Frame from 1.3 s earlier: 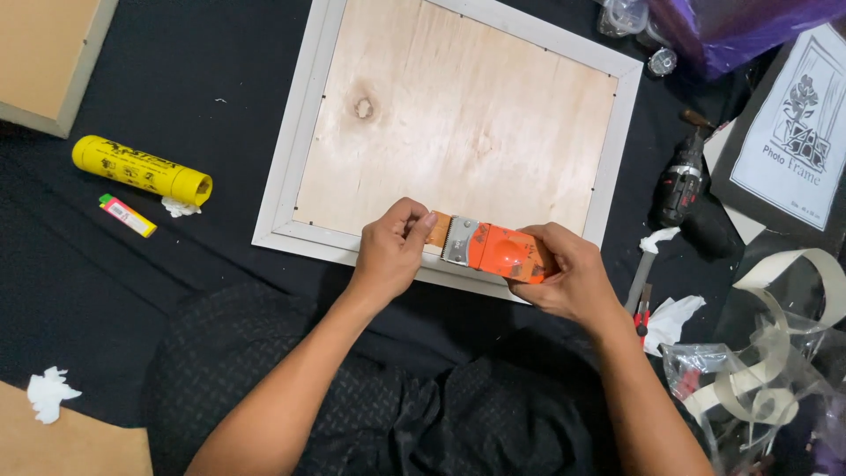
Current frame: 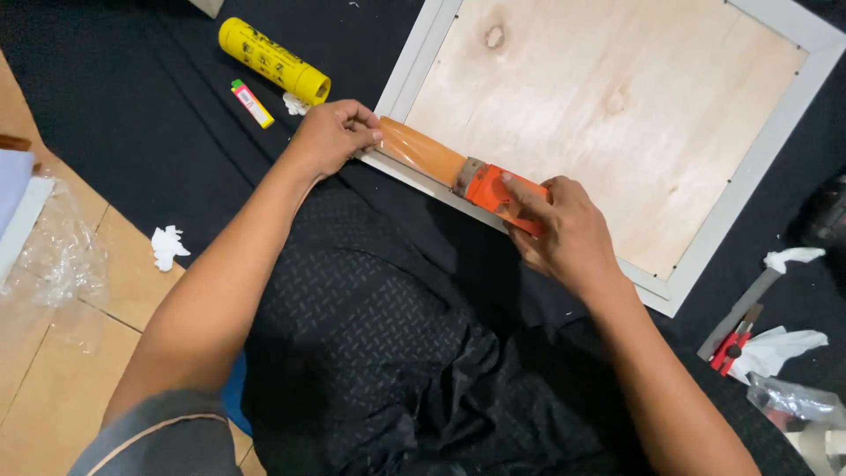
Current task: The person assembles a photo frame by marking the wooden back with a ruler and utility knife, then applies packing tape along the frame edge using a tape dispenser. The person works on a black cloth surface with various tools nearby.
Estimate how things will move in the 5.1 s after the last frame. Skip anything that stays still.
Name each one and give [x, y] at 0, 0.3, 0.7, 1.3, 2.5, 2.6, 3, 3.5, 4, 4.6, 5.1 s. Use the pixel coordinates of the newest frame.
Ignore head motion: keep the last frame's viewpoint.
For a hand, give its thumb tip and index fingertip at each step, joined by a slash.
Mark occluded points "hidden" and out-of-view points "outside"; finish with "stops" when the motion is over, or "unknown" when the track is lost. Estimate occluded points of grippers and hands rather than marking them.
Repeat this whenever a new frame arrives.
left hand: [378, 138]/[378, 129] [383, 137]/[380, 123] [379, 136]/[379, 137] [379, 140]/[376, 142] [380, 140]/[373, 142] [380, 140]/[373, 142] [380, 140]/[373, 143] [380, 141]/[373, 143] [379, 141]/[372, 143] [412, 234]/[412, 145] [412, 214]/[391, 133]
right hand: [514, 229]/[509, 187] [518, 223]/[513, 179] [508, 226]/[499, 188] [508, 227]/[495, 183] stops

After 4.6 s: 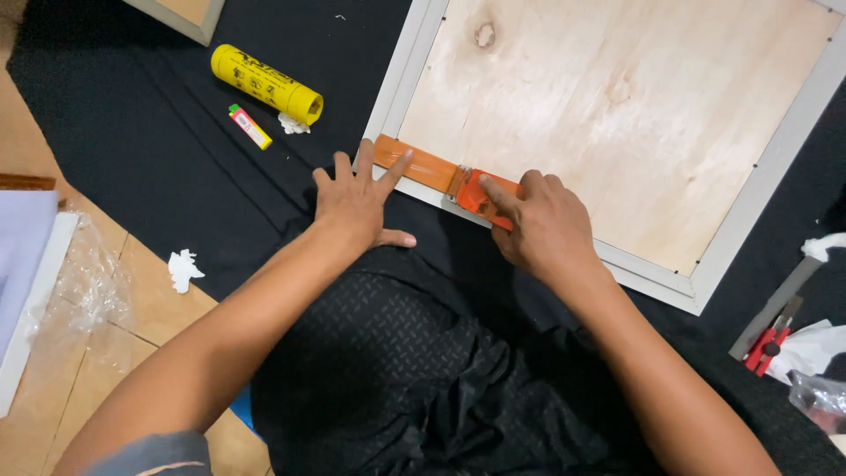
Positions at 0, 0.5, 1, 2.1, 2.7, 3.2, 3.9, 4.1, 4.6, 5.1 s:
orange packing tape dispenser: [486, 196] [498, 198] [499, 196] [528, 227] [528, 227] [511, 222] [516, 206] [659, 282] [753, 323] [749, 325]
left hand: [412, 241]/[406, 151] [411, 220]/[385, 139] [403, 216]/[379, 136] [425, 247]/[402, 144] [423, 230]/[384, 132] [438, 258]/[430, 157] [430, 241]/[410, 133] stops
right hand: [500, 227]/[485, 180] [502, 225]/[487, 180] [502, 224]/[488, 180] [668, 187]/[730, 180] [701, 237]/[722, 268] [499, 227]/[512, 171] [504, 228]/[485, 193] [644, 301]/[625, 261] [761, 343]/[726, 315] [737, 337]/[715, 309]

